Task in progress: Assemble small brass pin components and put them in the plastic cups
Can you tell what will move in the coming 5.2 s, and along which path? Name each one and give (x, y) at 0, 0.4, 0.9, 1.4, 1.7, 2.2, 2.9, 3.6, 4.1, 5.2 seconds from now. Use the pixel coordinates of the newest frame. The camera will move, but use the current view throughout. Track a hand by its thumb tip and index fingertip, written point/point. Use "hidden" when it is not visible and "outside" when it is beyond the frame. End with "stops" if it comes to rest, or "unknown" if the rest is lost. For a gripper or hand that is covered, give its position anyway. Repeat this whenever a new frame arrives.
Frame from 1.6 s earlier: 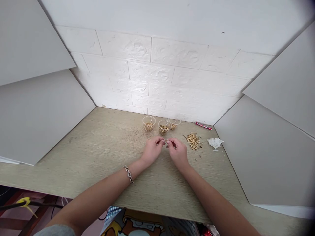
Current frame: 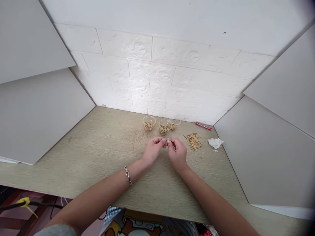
left hand: (167, 140)/(168, 143) (168, 141)/(170, 140) (168, 141)/(170, 140) (166, 138)/(166, 141) (166, 139)/(166, 141) (167, 145)/(169, 145) (166, 143)/(168, 141) (166, 143)/(166, 144) (169, 147)/(167, 146) (164, 142)/(165, 143)
right hand: (169, 142)/(167, 141) (172, 143)/(169, 142) (174, 143)/(170, 142) (173, 142)/(170, 140) (169, 143)/(168, 139) (166, 145)/(166, 145) (170, 140)/(168, 140) (167, 141)/(166, 142) (169, 139)/(172, 147) (171, 139)/(172, 143)

